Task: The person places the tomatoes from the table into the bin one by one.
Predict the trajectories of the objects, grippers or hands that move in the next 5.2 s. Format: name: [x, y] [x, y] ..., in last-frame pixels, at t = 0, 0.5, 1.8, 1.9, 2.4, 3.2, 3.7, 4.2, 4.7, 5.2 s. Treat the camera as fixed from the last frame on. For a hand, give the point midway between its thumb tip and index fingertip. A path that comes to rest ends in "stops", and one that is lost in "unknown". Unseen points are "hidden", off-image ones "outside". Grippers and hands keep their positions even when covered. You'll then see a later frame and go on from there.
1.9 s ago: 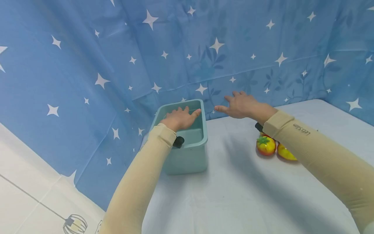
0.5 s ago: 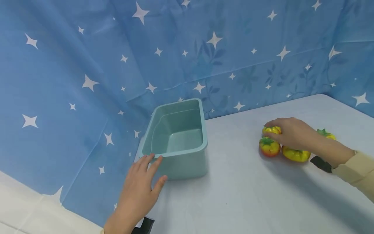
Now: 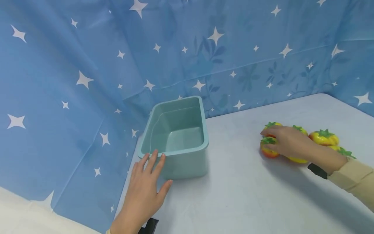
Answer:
yellow-red toy tomato: [269, 148] [268, 148] [265, 147] [265, 144] [243, 123] [186, 122] [180, 131] [177, 138] [174, 145] [174, 145]
left hand: [171, 169] [171, 160] stops
right hand: [266, 143] [267, 148] [265, 148] [265, 146] [244, 123] [188, 121] [180, 133] [183, 136] [246, 117] [267, 128]

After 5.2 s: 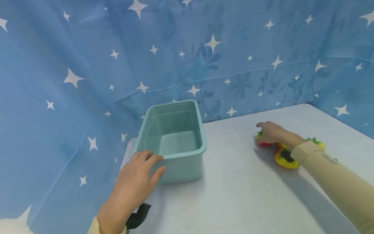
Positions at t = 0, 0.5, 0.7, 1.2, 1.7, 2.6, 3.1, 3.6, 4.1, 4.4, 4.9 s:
yellow-red toy tomato: [264, 139] [259, 140] [255, 135] [236, 128] [214, 124] [179, 132] [173, 134] [173, 137] [172, 141] [176, 141] [183, 140]
left hand: [166, 166] [166, 166] [166, 166] [167, 167] [166, 167] [163, 169] [161, 172] [160, 174] [160, 172] stops
right hand: [261, 134] [260, 138] [256, 135] [236, 126] [216, 121] [186, 129] [178, 131] [176, 135] [176, 137] [176, 137] [212, 128]

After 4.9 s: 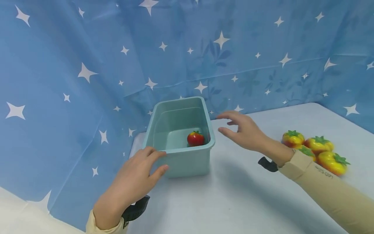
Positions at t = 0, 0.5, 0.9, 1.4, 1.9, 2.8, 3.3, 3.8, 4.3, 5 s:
yellow-red toy tomato: [305, 153] [305, 153] [301, 155] [297, 154] [289, 145] [236, 118] [200, 116] [188, 124] [187, 133] [178, 149]
right hand: [221, 125] [284, 133] [300, 149] [297, 155] [287, 144] [236, 115] [200, 115] [189, 123] [186, 133] [204, 131]

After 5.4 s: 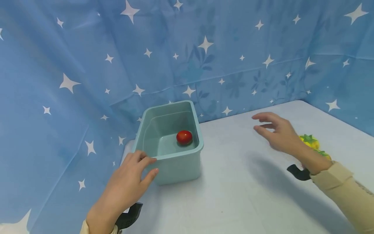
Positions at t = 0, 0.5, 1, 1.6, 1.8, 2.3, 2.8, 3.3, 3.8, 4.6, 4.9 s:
yellow-red toy tomato: [324, 157] [324, 157] [324, 157] [309, 155] [301, 148] [269, 129] [227, 127] [196, 123] [183, 121] [176, 136] [176, 138]
right hand: [256, 123] [310, 127] [320, 151] [308, 152] [302, 144] [271, 126] [228, 124] [197, 121] [183, 121] [173, 135] [173, 138]

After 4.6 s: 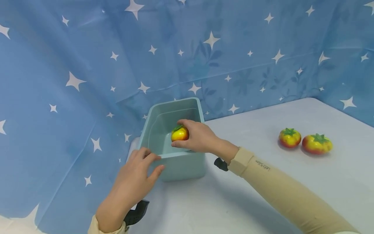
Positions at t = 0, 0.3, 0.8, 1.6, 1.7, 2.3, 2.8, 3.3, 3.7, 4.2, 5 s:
yellow-red toy tomato: [180, 135] [180, 137] [181, 143] stops
yellow-red toy tomato: [290, 138] [290, 138] [290, 138] [290, 138] [290, 138] [290, 138] [288, 138] [285, 133] [273, 130] [255, 130] [219, 120]
right hand: [178, 134] [177, 136] [196, 129] [274, 120] [280, 124] [299, 140] [291, 138] [287, 132] [276, 130] [258, 130] [223, 118]

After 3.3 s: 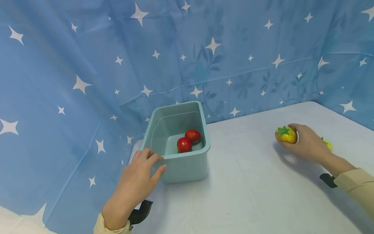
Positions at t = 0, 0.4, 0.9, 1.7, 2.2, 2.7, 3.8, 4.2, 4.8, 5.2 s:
yellow-red toy tomato: [286, 135] [274, 132] [255, 132] [221, 122] [195, 120] [180, 131] [167, 148] stops
yellow-red toy tomato: [327, 146] [327, 146] [327, 146] [327, 146] [327, 146] [327, 146] [327, 146] [327, 146] [327, 146] [315, 147]
right hand: [288, 135] [277, 132] [259, 132] [225, 121] [199, 119] [182, 131] [235, 130] [276, 131] [326, 138] [321, 146]

